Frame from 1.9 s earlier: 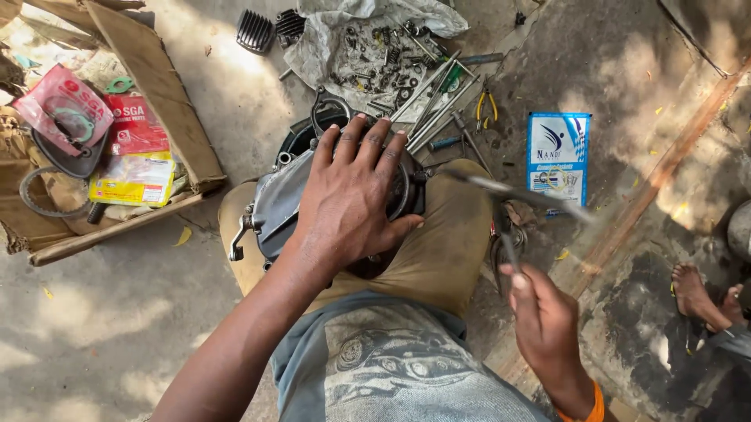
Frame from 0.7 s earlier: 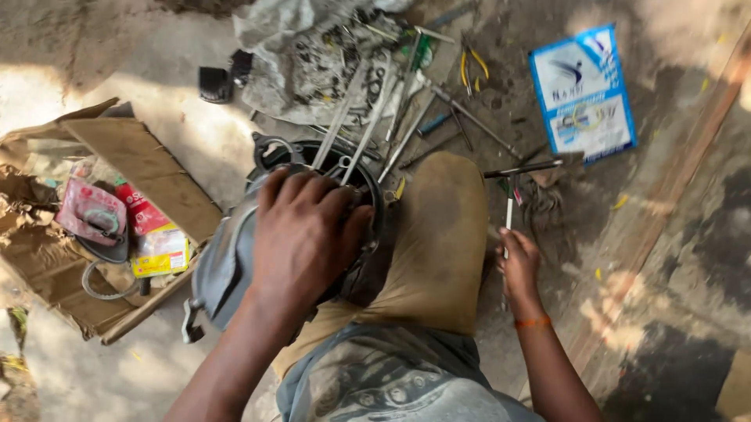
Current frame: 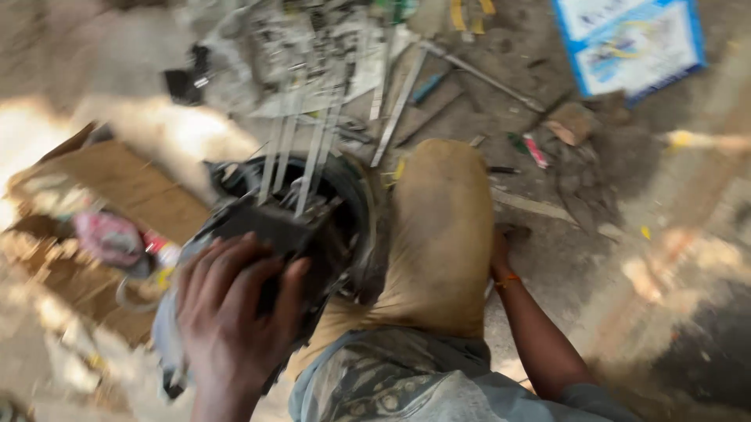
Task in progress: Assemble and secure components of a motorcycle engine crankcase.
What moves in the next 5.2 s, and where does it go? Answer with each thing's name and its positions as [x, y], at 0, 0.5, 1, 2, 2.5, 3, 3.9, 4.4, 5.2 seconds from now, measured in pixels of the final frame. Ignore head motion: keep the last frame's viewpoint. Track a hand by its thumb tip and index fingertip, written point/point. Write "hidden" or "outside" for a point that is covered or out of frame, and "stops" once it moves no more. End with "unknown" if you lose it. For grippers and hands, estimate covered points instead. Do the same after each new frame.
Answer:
black and grey engine crankcase: [249, 287] [268, 280] [251, 247] [237, 260] [229, 268] [224, 324] [198, 369] [210, 348] [220, 342]
dirty grey-brown rag: [581, 176] [581, 176] [602, 172] [560, 179] stops
long steel bolt: [478, 141] [478, 141] [478, 141] [478, 141] [489, 132] [337, 270] [221, 309] [228, 301] hidden
long steel bolt: hidden hidden hidden hidden hidden [281, 290] [172, 305] [179, 299] [292, 271]
left hand: [302, 270]/[276, 258] [274, 294]/[258, 289] [276, 267]/[271, 256] unknown
right hand: [468, 223]/[463, 221] [496, 192]/[502, 190] [627, 166]/[625, 161] [474, 158]/[480, 153] [509, 133]/[516, 120] [384, 227]/[386, 216] [328, 276]/[287, 276] [312, 268]/[297, 257] [315, 283]/[301, 265]

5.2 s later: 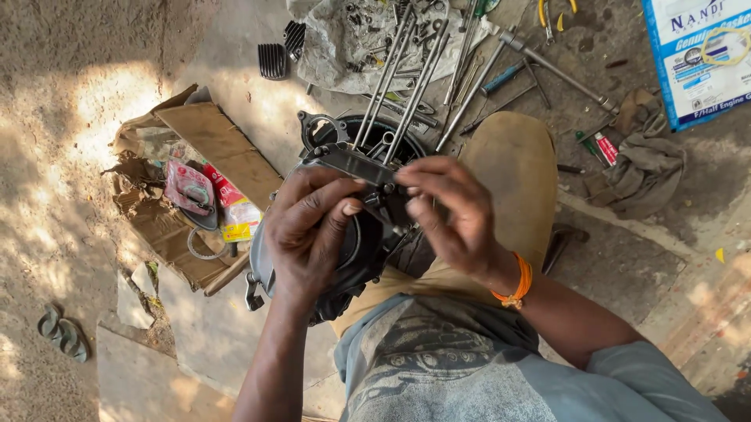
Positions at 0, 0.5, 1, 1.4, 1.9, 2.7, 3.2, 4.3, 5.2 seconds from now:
black and grey engine crankcase: [334, 229] [333, 227] [350, 235] [371, 244] [374, 245] [282, 282] [263, 295] [271, 300] [271, 308]
T-handle socket wrench with black grip: [568, 170] [568, 170] [568, 170] [568, 170] [551, 181] [474, 214] [278, 163] [242, 167] [268, 230]
long steel bolt: [393, 188] [507, 105] [471, 60] hidden hidden hidden hidden hidden hidden
left hand: [359, 200]/[355, 181] [402, 198]/[384, 175] [394, 198]/[376, 189] [397, 211]/[388, 197] [396, 206]/[387, 203] [320, 214]/[326, 175] [314, 215]/[317, 191] [313, 227]/[295, 219] [321, 257]/[307, 240]
right hand: [413, 201]/[403, 181] [499, 106]/[502, 96] [478, 67]/[480, 59] [604, 211]/[610, 214] [529, 200]/[535, 203] [460, 210]/[449, 167] [228, 255]/[186, 212] [165, 372]/[83, 316] [178, 414]/[148, 335]

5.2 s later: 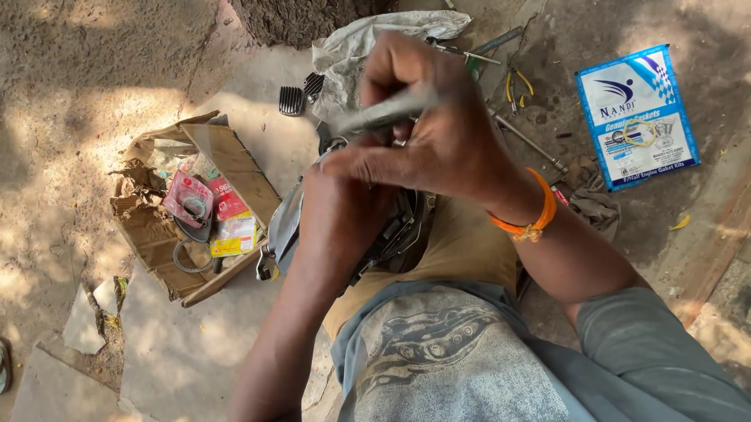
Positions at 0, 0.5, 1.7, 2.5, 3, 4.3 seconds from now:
black and grey engine crankcase: [343, 217] [341, 218] [332, 234] [335, 207] [348, 204] [363, 198]
T-handle socket wrench with black grip: [381, 117] [382, 112] [448, 148] [353, 107] [317, 89] [407, 44]
left hand: [393, 176]/[386, 160] [398, 161]/[400, 135] [407, 149]/[412, 132] [396, 147]/[398, 153] [397, 140]/[407, 140] [419, 124]/[405, 118]
right hand: [335, 174]/[341, 105] [352, 181]/[396, 123] [230, 230]/[122, 189] [362, 125]/[334, 103] [359, 115]/[332, 89] [372, 87]/[373, 42]

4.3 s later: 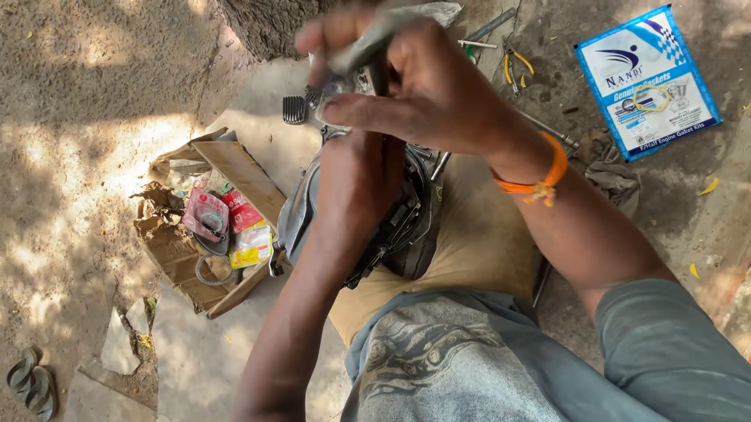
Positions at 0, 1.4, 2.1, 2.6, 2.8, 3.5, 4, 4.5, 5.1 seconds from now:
black and grey engine crankcase: [352, 211] [360, 214] [424, 179] [344, 229] [330, 232] [341, 204] [347, 204] [352, 192] [365, 204]
T-handle socket wrench with black grip: [373, 61] [335, 45] [324, 163] [363, 120] [393, 105] [405, 122] [620, 155] [363, 114] [306, 60]
claw hammer: hidden hidden [539, 252] [682, 61] outside outside [700, 166] [548, 253] hidden
left hand: [400, 133]/[385, 129] [402, 129]/[401, 154] [417, 164]/[420, 160] [403, 144]/[404, 173] [405, 140]/[412, 155] [418, 144]/[422, 156] [481, 171]/[454, 166] [401, 146]/[402, 154] [389, 108]/[385, 104]
right hand: [336, 112]/[333, 68] [599, 120]/[601, 77] [515, 254]/[530, 244] [689, 60]/[648, 108] outside [529, 69]/[550, 21] outside/[680, 156] [541, 229]/[537, 241] [400, 145]/[390, 114]

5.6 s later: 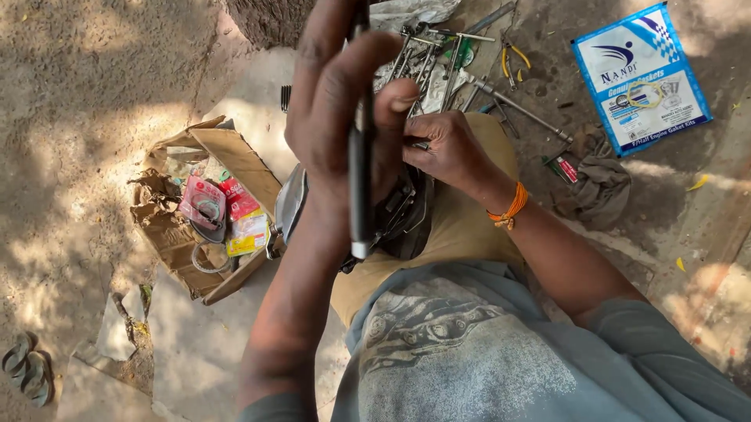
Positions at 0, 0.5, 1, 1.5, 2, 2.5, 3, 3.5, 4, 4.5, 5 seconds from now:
black and grey engine crankcase: [346, 211] [346, 211] [346, 211] [346, 211] [346, 211] [346, 211] [346, 211] [360, 207] [384, 197] [396, 189] [393, 180]
T-handle socket wrench with black grip: [361, 129] [304, 91] [327, 62] [337, 80] [330, 59] [349, 85] [312, 113] [491, 31] [663, 116] [627, 177] [584, 172]
long steel bolt: hidden hidden hidden hidden hidden hidden hidden hidden hidden [424, 161] [341, 172]
left hand: [398, 78]/[382, 45] [322, 47]/[319, 55] [273, 62]/[348, 10] [375, 116]/[347, 61] [373, 102]/[339, 39] [376, 95]/[344, 45] [388, 117]/[346, 57] [390, 143]/[370, 107] [435, 165]/[427, 153] [419, 168]/[414, 159] [305, 163]/[312, 170]
right hand: [398, 147]/[395, 136] [426, 149]/[419, 142] [371, 126]/[365, 116] [376, 144]/[369, 143] [381, 137]/[374, 133] [379, 145]/[376, 123] [377, 153]/[375, 149] [454, 96]/[439, 101] [643, 164]/[633, 178] [594, 220]/[588, 234] [585, 221]/[591, 221]

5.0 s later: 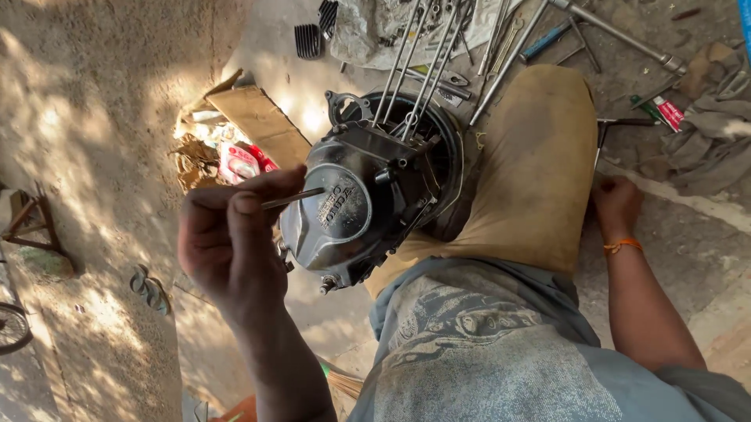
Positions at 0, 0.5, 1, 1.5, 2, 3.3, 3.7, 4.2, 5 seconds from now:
black and grey engine crankcase: [358, 202] [333, 206] [311, 246] [338, 238] [320, 253] [342, 220] [332, 228] [340, 191] [340, 191]
long steel bolt: [291, 198] hidden hidden hidden [291, 380] [241, 296] [245, 307] [254, 330] [510, 255]
long steel bolt: hidden hidden hidden [398, 296] [398, 289] [277, 183] [261, 200] [424, 318] [514, 250]
left hand: [240, 194]/[253, 199] [254, 277]/[263, 279] [359, 309]/[344, 306] [374, 310]/[365, 325] [288, 375]/[287, 372] [243, 277]/[250, 273] [275, 264]/[272, 250] [237, 327]/[273, 329] [542, 286]/[510, 235]
right hand: [597, 179]/[603, 179] [423, 217]/[437, 193] [401, 263]/[400, 255] [391, 291]/[394, 292] [401, 282]/[400, 290] [272, 189]/[282, 175] [259, 197]/[256, 185] [395, 273]/[399, 283] [503, 209]/[496, 223]

